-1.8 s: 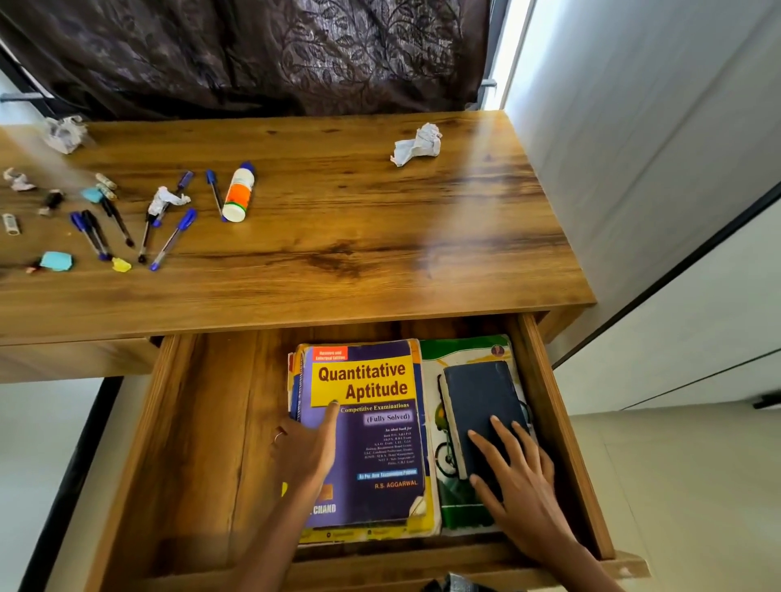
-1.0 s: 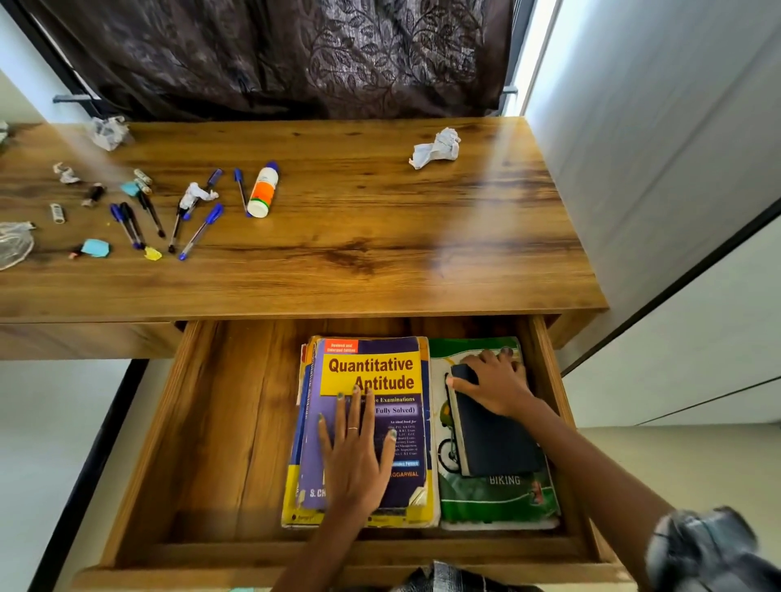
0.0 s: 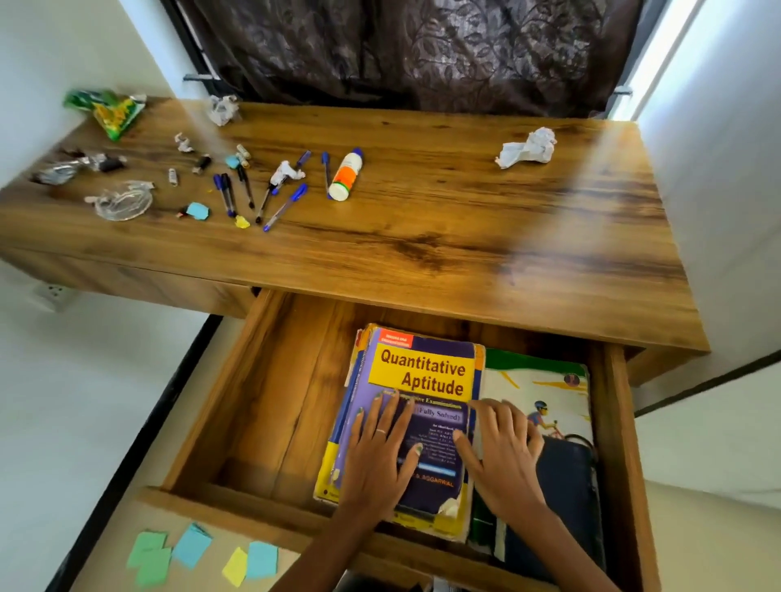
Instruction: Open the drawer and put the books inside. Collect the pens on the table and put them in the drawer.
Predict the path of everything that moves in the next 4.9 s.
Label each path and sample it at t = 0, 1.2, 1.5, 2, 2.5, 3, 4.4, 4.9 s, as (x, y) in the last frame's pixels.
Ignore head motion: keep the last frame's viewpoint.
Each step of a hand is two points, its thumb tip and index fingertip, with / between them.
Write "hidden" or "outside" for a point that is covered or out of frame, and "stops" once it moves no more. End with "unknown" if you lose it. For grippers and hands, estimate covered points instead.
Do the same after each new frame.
blue-capped pen: (286, 207) (286, 207) (287, 203) (221, 251) (218, 249) (217, 246) (220, 247) (226, 248)
blue-capped pen: (327, 175) (327, 175) (327, 175) (327, 175) (322, 167) (266, 170) (236, 245) (241, 246)
blue-capped pen: (292, 172) (292, 172) (292, 172) (292, 172) (292, 172) (292, 172) (305, 168) (263, 189)
small crumpled white paper: (287, 172) (287, 172) (287, 172) (287, 172) (287, 172) (287, 172) (309, 166) (292, 166)
left hand: (417, 444)/(406, 400) (222, 220)/(246, 220) (214, 223)/(253, 229) (226, 223)/(255, 221) (217, 217)/(246, 210) (208, 211)/(247, 209) (213, 214)/(242, 204) (219, 215)/(244, 207)
right hand: (459, 431)/(469, 404) (257, 214)/(272, 199) (283, 214)/(286, 208) (208, 245)/(210, 246) (314, 178)/(320, 177) (253, 183)/(254, 174) (281, 176)/(291, 166) (252, 195)/(249, 182)

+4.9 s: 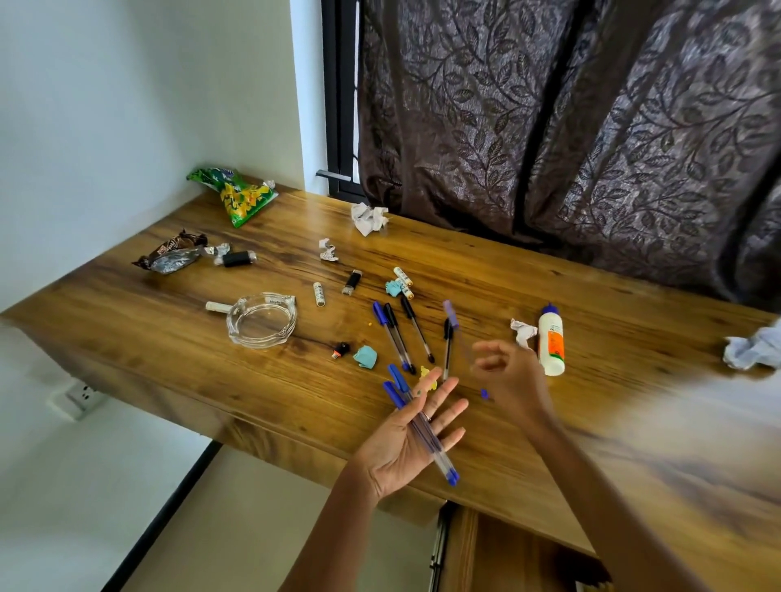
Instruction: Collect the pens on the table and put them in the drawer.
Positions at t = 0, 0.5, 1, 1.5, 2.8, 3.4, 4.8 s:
blue-capped pen: (467, 350) (435, 424) (436, 424) hidden hidden hidden hidden
blue-capped pen: (390, 336) (390, 336) (390, 324) (435, 416) hidden hidden hidden
black-capped pen: (448, 349) (448, 349) (448, 349) (448, 349) (442, 419) (446, 423) hidden
black-capped pen: (399, 337) (399, 337) (399, 337) (399, 337) (399, 337) (407, 323) hidden
left hand: (438, 394)/(448, 374) (432, 401)/(443, 377) (440, 403)/(438, 399) (434, 391)/(446, 373) (440, 399)/(446, 372) (437, 402)/(447, 376) outside
right hand: (471, 366)/(471, 347) (444, 369)/(434, 368) (396, 339)/(392, 337) (443, 432)/(439, 414) (442, 395)/(434, 390) (414, 335)/(422, 314) outside

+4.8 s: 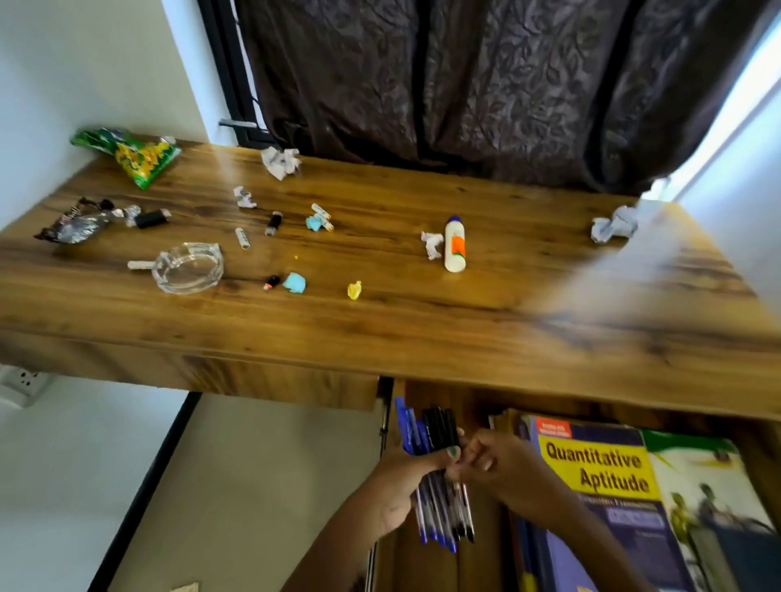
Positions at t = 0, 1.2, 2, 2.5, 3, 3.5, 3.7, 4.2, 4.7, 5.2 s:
bunch of blue and black pens: (434, 474) (442, 590) (434, 571) (437, 575) (439, 576) (447, 581) (445, 583) outside (433, 587) (435, 563)
left hand: (464, 459)/(462, 440) (461, 554)/(446, 544) (440, 577)/(415, 520) (446, 576)/(420, 514) (444, 570)/(438, 498) (436, 528)/(442, 498) (440, 531)/(445, 493) (443, 516)/(459, 475) (407, 496)/(410, 444) (425, 470)/(413, 416)
right hand: (447, 469)/(463, 470) (455, 537)/(444, 541) (451, 570)/(438, 539) (448, 574)/(461, 515) (498, 551)/(470, 515) (466, 548)/(456, 503) (461, 546)/(448, 497) (461, 569)/(464, 494) (454, 584)/(457, 515) (484, 438)/(472, 418)

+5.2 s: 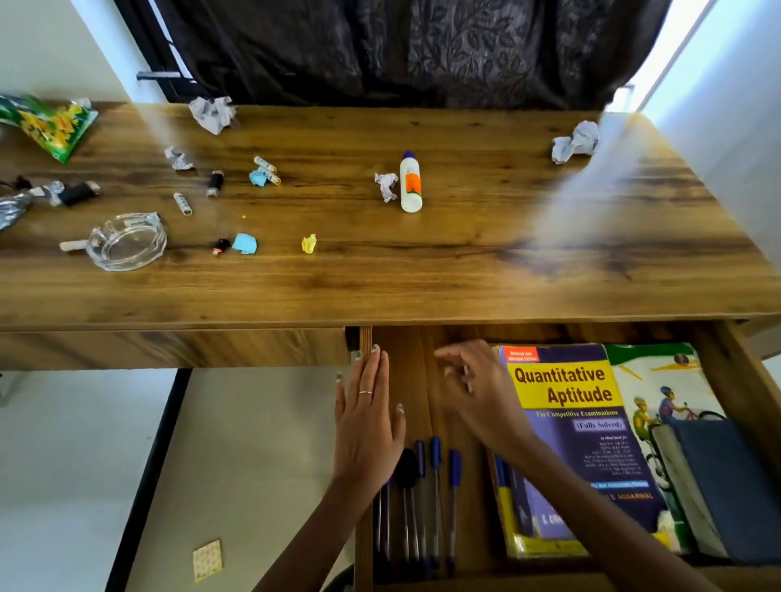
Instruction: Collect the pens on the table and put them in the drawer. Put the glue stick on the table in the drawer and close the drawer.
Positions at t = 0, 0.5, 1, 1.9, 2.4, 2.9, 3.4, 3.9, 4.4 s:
wooden drawer: (580, 458) (580, 458) (580, 458) (580, 458) (580, 458) (580, 458) (580, 458) (579, 436) (576, 385)
bunch of blue and black pens: (415, 507) (415, 507) (415, 507) (406, 485) (407, 487) (406, 486) (411, 471) stops
white and orange glue bottle: (411, 183) (411, 183) (422, 203) (479, 478) (472, 491) (480, 498) (486, 485) stops
left hand: (397, 407)/(380, 359) (385, 360)/(362, 317) (384, 355)/(363, 312) (454, 531)/(461, 462) (458, 576)/(446, 492) (458, 526)/(456, 451) (497, 572)/(491, 477) (495, 521)/(506, 448) (509, 495)/(467, 388)
right hand: (447, 369)/(435, 352) (393, 217)/(405, 182) (414, 224)/(413, 213) (477, 516)/(464, 497) (460, 533)/(454, 504) (466, 543)/(466, 507) (499, 590)/(498, 520) (551, 555)/(547, 492) (524, 471)/(520, 392)

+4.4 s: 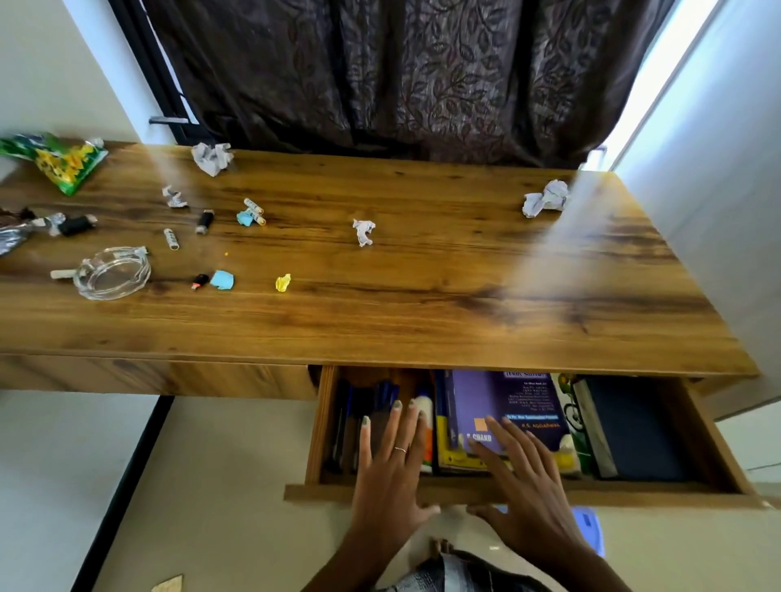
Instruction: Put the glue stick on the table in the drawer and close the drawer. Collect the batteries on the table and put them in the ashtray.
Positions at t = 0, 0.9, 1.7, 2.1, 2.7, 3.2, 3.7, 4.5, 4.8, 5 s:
wooden drawer: (519, 437) (529, 389) (520, 370) (520, 370) hidden hidden hidden hidden hidden hidden
white battery: (257, 216) (257, 216) (257, 216) (257, 216) (257, 216) (257, 216) (257, 216) (252, 211) (142, 209) (143, 221)
left hand: (451, 547)/(421, 432) (432, 419)/(423, 343) (435, 400)/(426, 345) (433, 409)/(423, 357) (317, 364)/(315, 348) (207, 351)/(209, 320) (132, 272)/(138, 246) (164, 219)/(175, 209) (171, 195)/(202, 208) (162, 204)/(191, 204)
right hand: (468, 522)/(469, 440) (469, 400)/(474, 353) (474, 381)/(474, 357) (459, 374)/(454, 361) (319, 378)/(317, 367) (208, 353)/(207, 361) (206, 236)/(224, 240) (253, 220)/(264, 218) (148, 226)/(146, 211) (174, 200)/(170, 196)

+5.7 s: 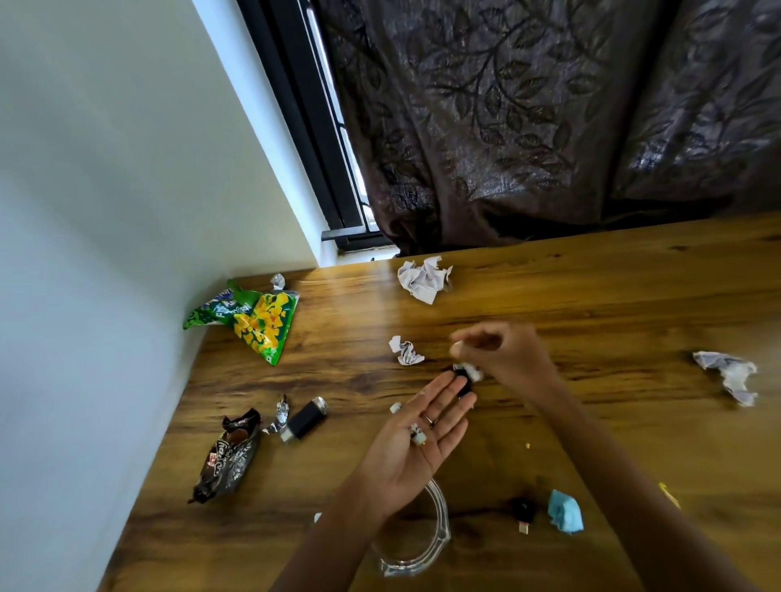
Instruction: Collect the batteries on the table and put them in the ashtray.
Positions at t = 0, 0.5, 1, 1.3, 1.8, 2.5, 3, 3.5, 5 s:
white battery: (414, 430) (352, 461) (328, 486) hidden hidden hidden hidden hidden hidden
white battery: (467, 363) (362, 445) (337, 466) hidden hidden hidden hidden hidden hidden
white battery: (435, 426) (435, 426) (409, 421) (352, 455) hidden hidden hidden hidden hidden
white battery: (396, 462) (396, 462) (396, 462) (395, 461) (394, 460) (333, 438) (260, 490) (257, 499) hidden
white battery: (334, 520) (334, 520) (334, 520) (334, 520) (334, 520) (334, 520) (334, 520) (322, 458) hidden
left hand: (435, 397)/(460, 384) (377, 424)/(404, 403) (343, 452)/(373, 425) (363, 454)/(391, 440) (305, 453)/(332, 422) (322, 462)/(349, 439) (270, 482)/(289, 448) (261, 489)/(286, 451) (355, 498)/(398, 504)
right hand: (454, 349)/(450, 338) (448, 375)/(432, 365) (407, 428)/(402, 405) (351, 460)/(344, 446) (407, 451)/(389, 438) (347, 440)/(341, 430) (324, 506)/(326, 483) (315, 464)/(312, 457) (397, 488)/(382, 472)

